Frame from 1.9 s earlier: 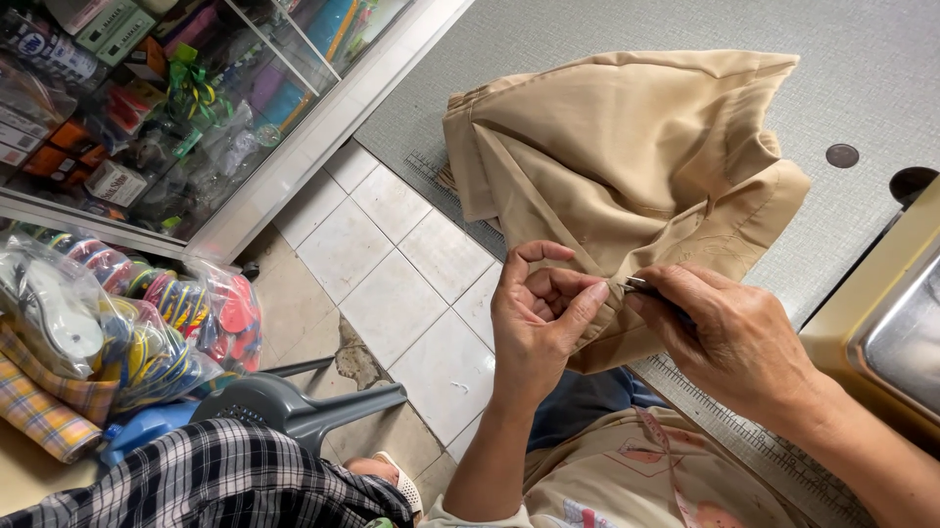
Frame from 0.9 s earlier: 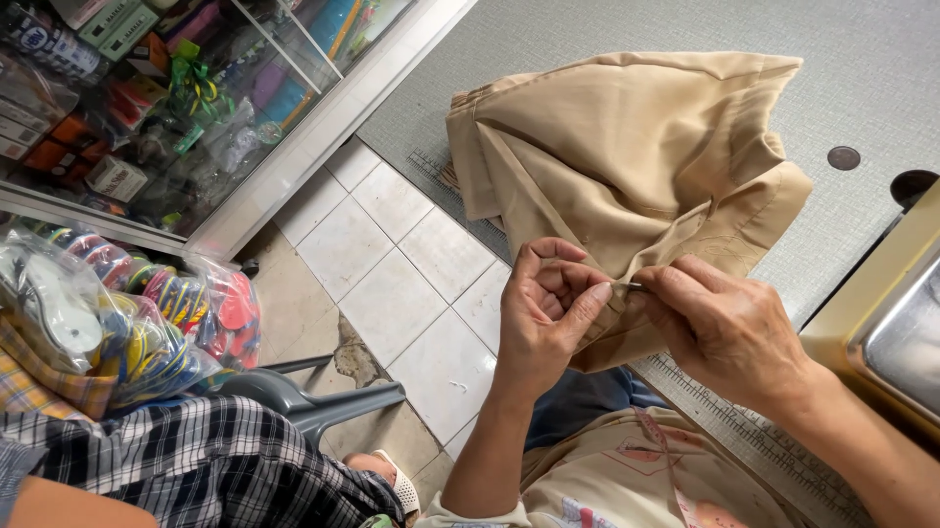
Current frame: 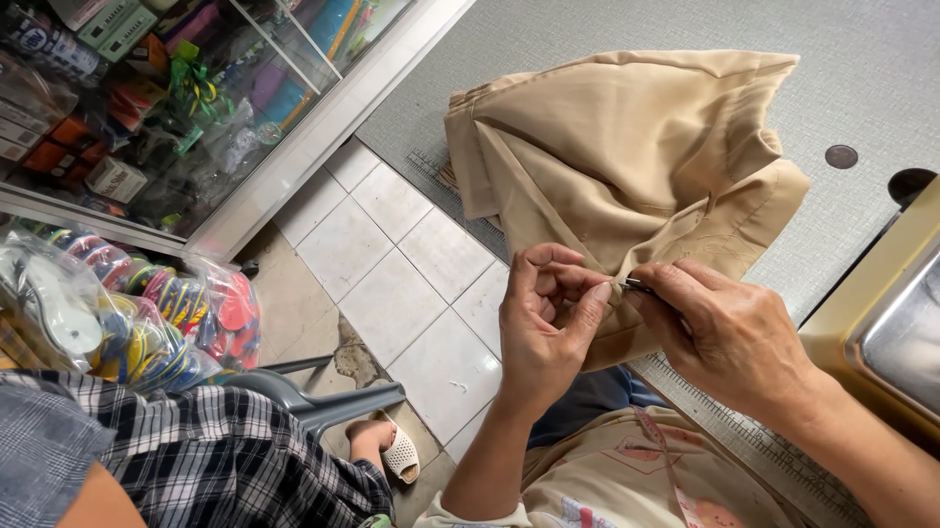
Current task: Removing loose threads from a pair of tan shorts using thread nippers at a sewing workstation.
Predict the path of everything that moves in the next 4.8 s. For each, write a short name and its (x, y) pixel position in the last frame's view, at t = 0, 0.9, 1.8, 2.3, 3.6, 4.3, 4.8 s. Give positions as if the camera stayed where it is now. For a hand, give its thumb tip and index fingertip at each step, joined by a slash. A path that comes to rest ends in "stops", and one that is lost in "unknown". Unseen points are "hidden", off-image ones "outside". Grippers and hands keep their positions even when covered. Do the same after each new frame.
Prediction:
thread nippers: (643, 287) (650, 281) (674, 268) (662, 280) (650, 279) stops
left hand: (606, 289)/(578, 264) (619, 292)/(592, 259) (625, 293)/(594, 262) (623, 282)/(588, 247) (617, 289)/(584, 258) (626, 287)/(595, 254) (621, 287)/(591, 254)
right hand: (639, 299)/(637, 272) (644, 294)/(651, 296) (653, 281)/(663, 272) (653, 291)/(662, 279) (648, 293)/(650, 279) (654, 292)/(657, 287) (650, 294)/(652, 281)

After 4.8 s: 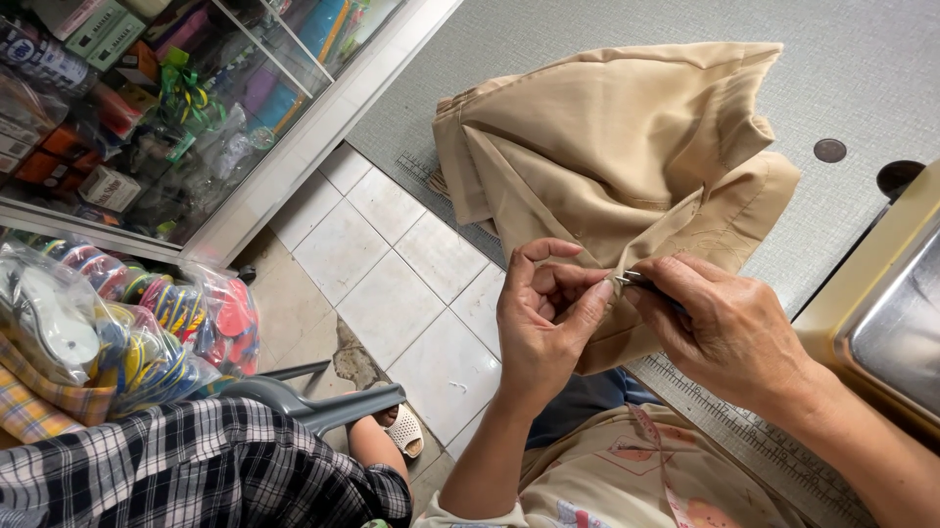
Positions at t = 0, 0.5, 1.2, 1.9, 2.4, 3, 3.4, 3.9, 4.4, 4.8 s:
thread nippers: (640, 282) (631, 285) (688, 287) (691, 282) (686, 277) (692, 276) (684, 279) (700, 280) (706, 256) (699, 268)
left hand: (608, 288)/(578, 256) (607, 290)/(578, 259) (614, 295)/(581, 263) (618, 294)/(590, 265) (632, 299)/(617, 282) (620, 294)/(602, 272) (626, 299)/(613, 280) (598, 289)/(585, 263) (634, 263)/(619, 227) (607, 284)/(591, 241)
right hand: (638, 294)/(640, 281) (640, 293)/(637, 275) (638, 291)/(637, 292) (647, 294)/(644, 295) (647, 293)/(658, 301) (642, 290)/(654, 297) (651, 294)/(664, 302) (659, 293)/(678, 314) (681, 250)/(685, 193) (673, 272)/(672, 223)

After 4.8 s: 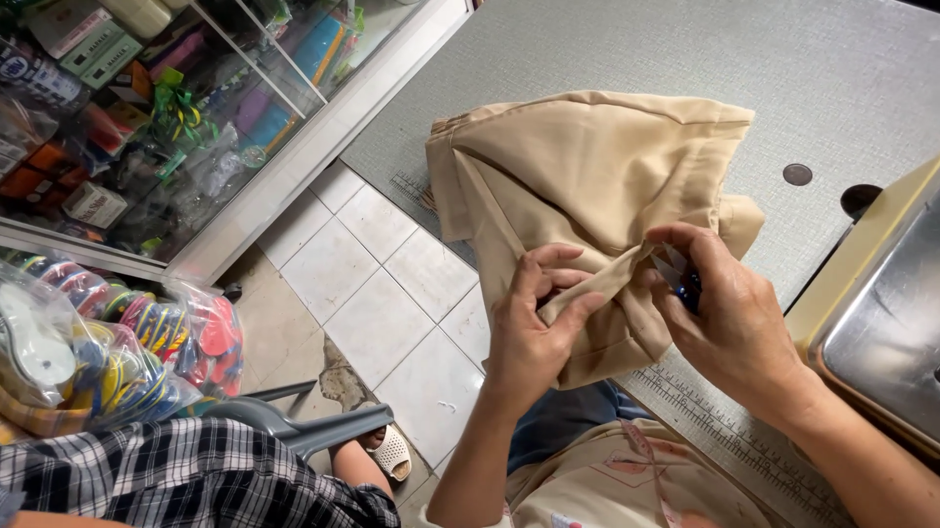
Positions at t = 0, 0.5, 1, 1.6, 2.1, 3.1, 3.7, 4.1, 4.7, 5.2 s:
thread nippers: (681, 282) (640, 288) (631, 290) (627, 291) (630, 296) (629, 301) (675, 313) (659, 322) (696, 313) (680, 313)
left hand: (596, 297)/(580, 256) (614, 295)/(593, 266) (613, 295)/(587, 261) (612, 296)/(592, 271) (613, 301)/(600, 273) (613, 303)/(591, 269) (616, 302)/(595, 271) (614, 315)/(606, 279) (593, 317)/(598, 273) (616, 294)/(624, 284)
right hand: (657, 285)/(655, 239) (638, 309)/(640, 290) (638, 307)/(629, 280) (640, 308)/(628, 278) (632, 312)/(634, 303) (635, 312)/(634, 293) (632, 317)/(651, 286) (636, 316)/(647, 304) (645, 311)/(667, 288) (670, 323)/(669, 289)

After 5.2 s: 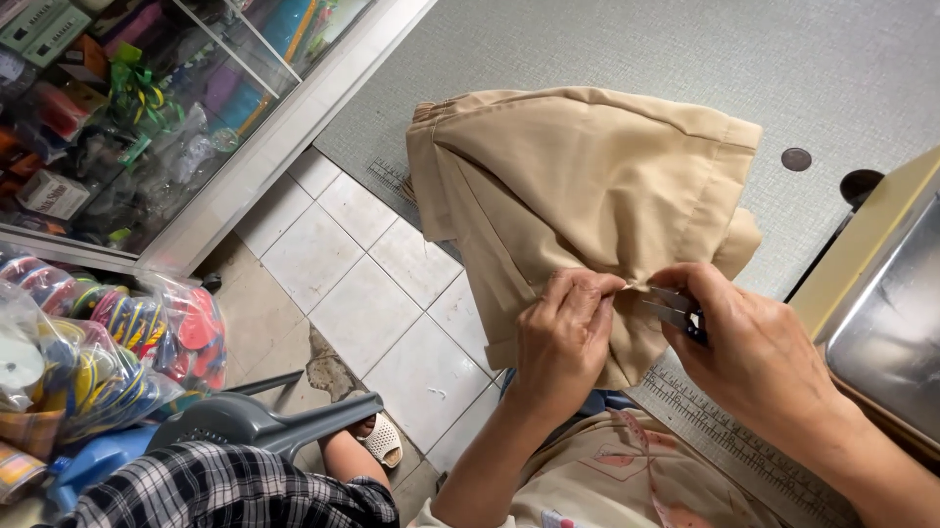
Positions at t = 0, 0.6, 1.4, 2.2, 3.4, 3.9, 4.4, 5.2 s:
thread nippers: (677, 311) (645, 294) (644, 302) (646, 307) (643, 305) (636, 305) (643, 305) (646, 310)
left hand: (610, 293)/(619, 283) (618, 299)/(619, 290) (615, 310)/(613, 311) stops
right hand: (666, 321)/(665, 285) (656, 311)/(646, 288) (657, 315)/(654, 296) (657, 320)/(650, 293) (651, 323)/(642, 291) (649, 316)/(643, 292) (636, 321)/(641, 303) (637, 323)/(640, 301)

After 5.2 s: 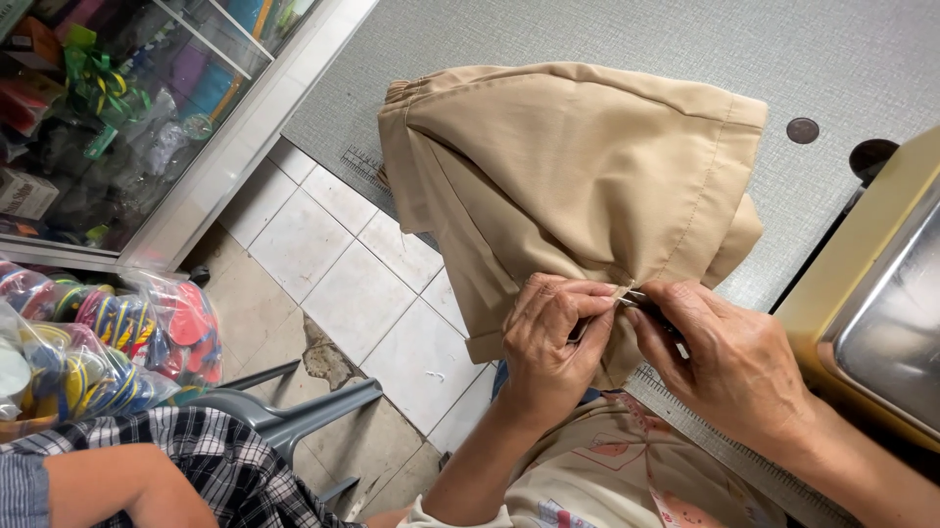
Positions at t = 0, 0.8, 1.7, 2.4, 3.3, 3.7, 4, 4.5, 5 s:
tan shorts: (570, 195) (569, 195) (572, 198) (569, 202) (558, 217) (563, 212) (580, 224) (513, 225) (473, 220)
thread nippers: (646, 305) (645, 305) (653, 311) (675, 319) (671, 357) (690, 356) (626, 390) (623, 292) (658, 270)
left hand: (618, 301)/(607, 307) (615, 299)/(607, 310) (624, 304)/(613, 315) (612, 298)/(593, 298) (556, 286)/(556, 263) (549, 290)/(557, 261) (570, 214)/(600, 192) (427, 52)/(400, 75) (255, 5)/(275, 46)
right hand: (636, 319)/(639, 294) (636, 319)/(637, 295) (639, 321)/(642, 292) (632, 317)/(650, 277) (642, 335)/(670, 324) (677, 354)/(676, 327) (630, 388)/(631, 368) (611, 294)/(617, 198) (621, 273)/(627, 198)

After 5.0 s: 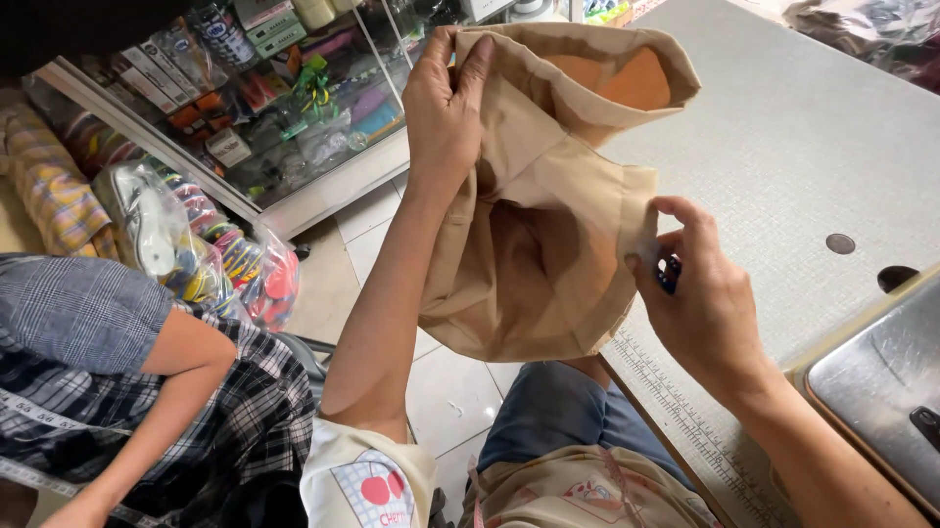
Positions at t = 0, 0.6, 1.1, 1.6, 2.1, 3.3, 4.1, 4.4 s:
tan shorts: (551, 191) (614, 185) (607, 209) (612, 220) (665, 210) (662, 231) stops
thread nippers: (667, 270) (665, 362) (636, 392) (683, 343) (672, 347) (660, 354) (670, 353) (659, 362)
left hand: (486, 40)/(483, 63) (488, 30)/(494, 39) (510, 148)/(507, 140) (565, 308)/(554, 246) (635, 262)/(627, 214) (603, 296)/(591, 286) (589, 331)/(599, 301) (521, 285)/(519, 276)
right hand: (640, 267)/(656, 213) (654, 362)/(641, 293) (646, 402)/(633, 366) (686, 355)/(688, 282) (671, 359)/(683, 309) (698, 360)/(665, 319) (706, 357)/(685, 324) (703, 362)/(681, 334)

